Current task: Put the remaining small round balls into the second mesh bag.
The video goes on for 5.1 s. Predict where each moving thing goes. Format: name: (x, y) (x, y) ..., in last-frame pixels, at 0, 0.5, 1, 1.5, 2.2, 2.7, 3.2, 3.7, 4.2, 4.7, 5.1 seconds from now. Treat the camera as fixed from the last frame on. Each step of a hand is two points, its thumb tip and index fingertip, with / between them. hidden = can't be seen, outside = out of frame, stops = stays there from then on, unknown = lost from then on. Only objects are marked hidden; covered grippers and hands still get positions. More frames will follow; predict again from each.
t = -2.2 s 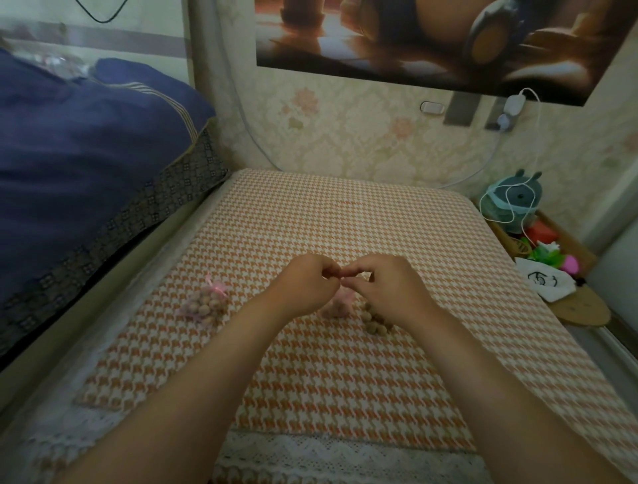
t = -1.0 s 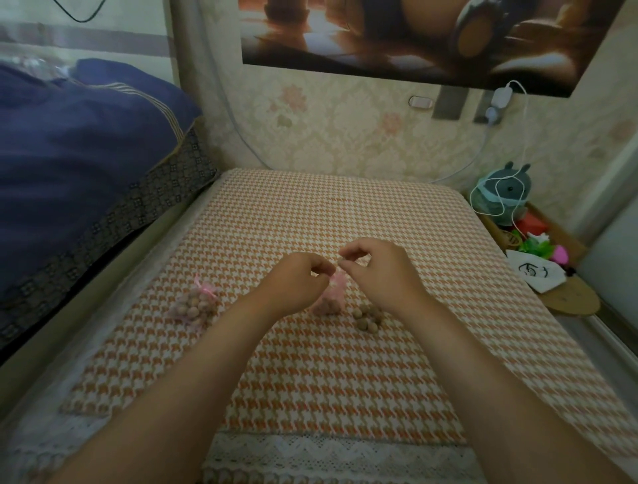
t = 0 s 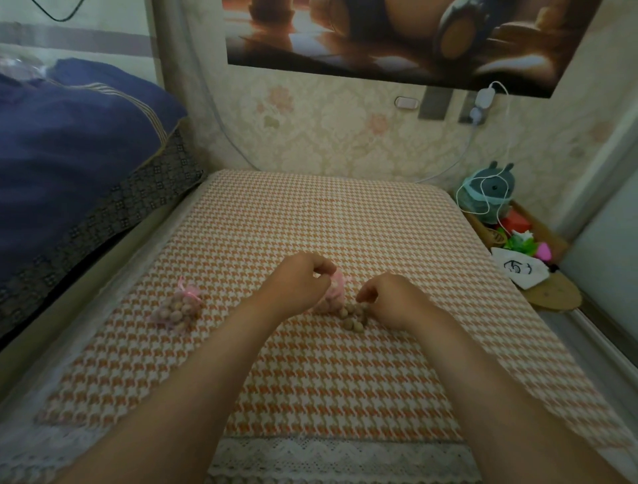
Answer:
pink mesh drawstring bag: (332, 295) (331, 297) (331, 299) (348, 288) (346, 283) (347, 286) (348, 285) (343, 282) stops
left hand: (326, 273)/(335, 267) (326, 277)/(337, 269) (329, 277)/(339, 266) (344, 284)/(348, 287) (347, 298)/(343, 294) (349, 263)/(346, 256) (349, 295)/(345, 294) (351, 322)/(356, 317) (347, 256)/(346, 251) (346, 269)/(347, 269) (337, 269)/(342, 273)
right hand: (367, 304)/(356, 300) (329, 267)/(330, 262) (335, 270)/(332, 279) (357, 269)/(356, 278) (361, 269)/(358, 274) (358, 267)/(349, 267) (360, 273)/(360, 278) (359, 272)/(354, 275) (356, 270)/(347, 266) (358, 268)/(349, 260) (354, 312)/(368, 312)

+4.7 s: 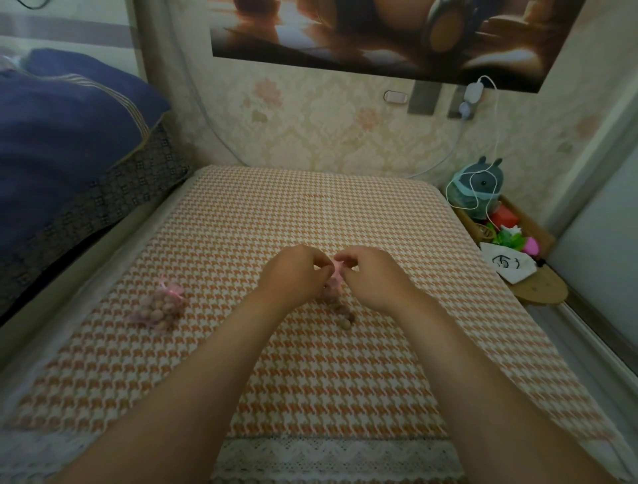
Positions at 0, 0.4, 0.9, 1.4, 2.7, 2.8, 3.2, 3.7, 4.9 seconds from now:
bunch of small wooden balls: (343, 315) (343, 315) (338, 310) (338, 310) (338, 310) (338, 310) (338, 310) (340, 303) (329, 294)
left hand: (331, 265)/(333, 266) (322, 265)/(327, 269) (322, 262)/(332, 263) (317, 262)/(323, 269) (327, 269)/(332, 267) (325, 267)/(329, 263) (319, 261)/(325, 262) (341, 279)/(334, 254) (329, 278)/(328, 262)
right hand: (343, 264)/(335, 256) (340, 309)/(354, 309) (349, 256)/(352, 240) (334, 263)/(326, 247) (331, 263)/(320, 264) (341, 268)/(325, 269) (347, 264)/(334, 259) (340, 306)/(342, 303) (338, 295)/(334, 296)

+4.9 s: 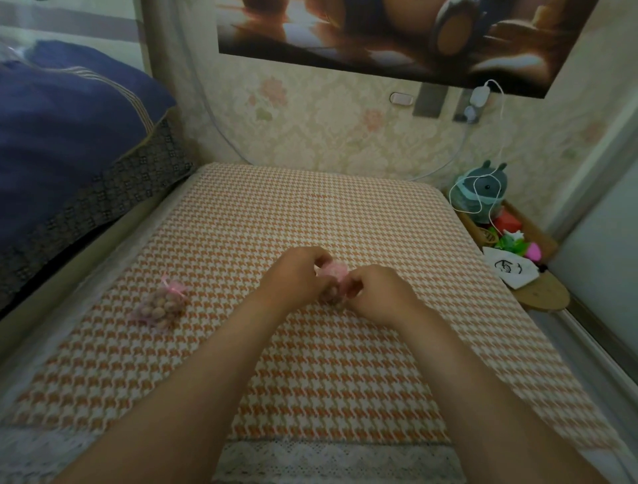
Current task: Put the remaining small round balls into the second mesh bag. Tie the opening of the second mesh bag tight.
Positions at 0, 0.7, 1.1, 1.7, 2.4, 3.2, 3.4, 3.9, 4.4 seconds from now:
pink mesh drawstring bag: (333, 283) (335, 280) (332, 283) (322, 289) (301, 316) (299, 318) (299, 318) (297, 315) (288, 306)
bunch of small wooden balls: (334, 295) (335, 292) (330, 294) (320, 296) (299, 328) (296, 327) (295, 326) (293, 322) (283, 311)
left hand: (334, 280)/(332, 263) (338, 280)/(335, 259) (337, 284)/(335, 265) (322, 280)/(318, 275) (306, 319)/(305, 294) (297, 313)/(300, 303) (290, 311)/(291, 303) (262, 290)/(249, 310) (240, 274)/(237, 294)
right hand: (342, 296)/(338, 297) (349, 255)/(350, 251) (343, 265)/(332, 261) (330, 284)/(331, 284) (302, 305)/(295, 298) (303, 309)/(304, 283) (319, 304)/(316, 315) (327, 295)/(331, 305) (333, 298)/(339, 308)

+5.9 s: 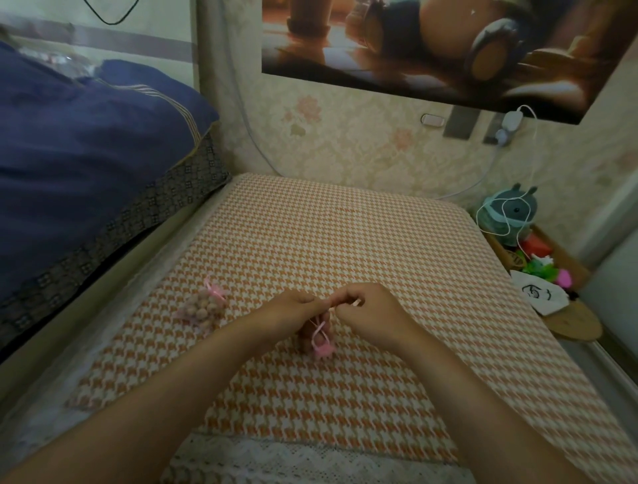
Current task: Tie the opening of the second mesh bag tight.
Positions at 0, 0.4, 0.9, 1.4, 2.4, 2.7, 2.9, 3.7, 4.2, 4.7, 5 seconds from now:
pink mesh drawstring bag: (316, 338) (319, 338) (329, 329) (310, 313) (313, 314) (322, 315) (324, 315) (327, 320) (329, 318) (329, 326) (325, 322)
bunch of small wooden balls: (310, 336) (312, 337) (328, 336) (310, 319) hidden hidden hidden hidden hidden hidden hidden
left hand: (330, 301)/(329, 326) (323, 293)/(330, 326) (328, 329)/(322, 299) (309, 296)/(286, 317) (314, 304)/(321, 300) (321, 300)/(327, 297) (324, 300)/(335, 302) (329, 303)/(337, 303) (328, 306)/(336, 297) (324, 310)/(333, 305) (327, 314)/(326, 315)
right hand: (335, 307)/(324, 306) (322, 308)/(328, 313) (334, 305)/(333, 310) (316, 307)/(323, 314) (317, 314)/(310, 313) (335, 301)/(327, 295) (334, 295)/(327, 290) (334, 300)/(337, 288) (331, 300)/(328, 300) (330, 311)/(325, 308) (334, 316)/(330, 315)

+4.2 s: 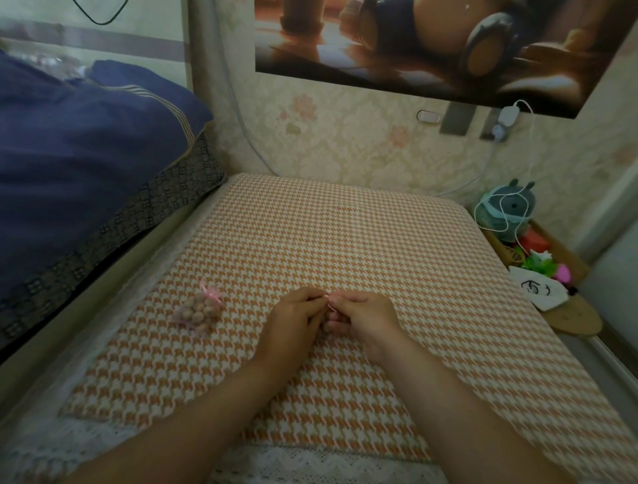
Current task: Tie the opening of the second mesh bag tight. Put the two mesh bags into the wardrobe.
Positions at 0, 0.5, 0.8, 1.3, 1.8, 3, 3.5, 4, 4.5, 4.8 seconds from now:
pink mesh drawstring bag: (327, 318) (327, 327) (323, 323) (325, 330) (326, 329) (322, 322) (358, 319) (359, 314) (395, 268) (547, 208)
pink mesh drawstring bag: (198, 310) (198, 310) (198, 310) (198, 310) (198, 310) (299, 313) (332, 322) (327, 308) (379, 253) (508, 186)
bunch of small wooden balls: hidden hidden hidden (325, 335) (326, 334) (322, 324) (358, 321) (359, 315) (395, 269) (547, 208)
left hand: (326, 307)/(334, 298) (322, 311)/(331, 305) (325, 315)/(324, 316) (307, 318)/(308, 326) (298, 316)/(302, 319) (302, 314)/(302, 297) (333, 346)/(337, 297) (327, 322)/(334, 288) (382, 272)/(389, 248) (501, 207)/(512, 189)
right hand: (329, 301)/(326, 300) (328, 311)/(323, 309) (332, 317)/(329, 315) (340, 316)/(335, 315) (344, 313)/(339, 317) (315, 333)/(318, 304) (349, 335)/(358, 295) (354, 324)/(347, 292) (394, 272)/(388, 252) (546, 209)/(528, 192)

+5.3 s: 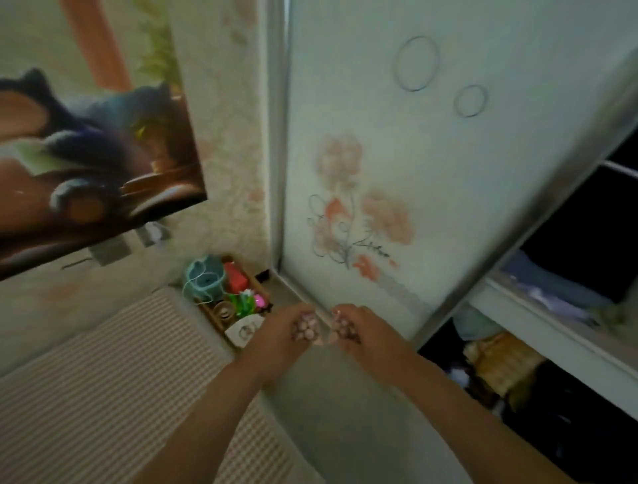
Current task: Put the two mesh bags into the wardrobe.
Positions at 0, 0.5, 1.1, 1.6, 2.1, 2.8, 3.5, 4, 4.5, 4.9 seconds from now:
pink mesh drawstring bag: (344, 328) outside outside outside outside outside outside stops
pink mesh drawstring bag: (308, 328) (609, 360) outside outside outside outside outside outside outside outside
bunch of small wooden balls: (344, 328) outside outside outside outside outside outside stops
left hand: (308, 346)/(314, 312) (598, 375)/(634, 354) outside outside outside outside outside outside outside outside
right hand: (338, 340)/(334, 312) outside outside outside outside outside outside outside outside outside

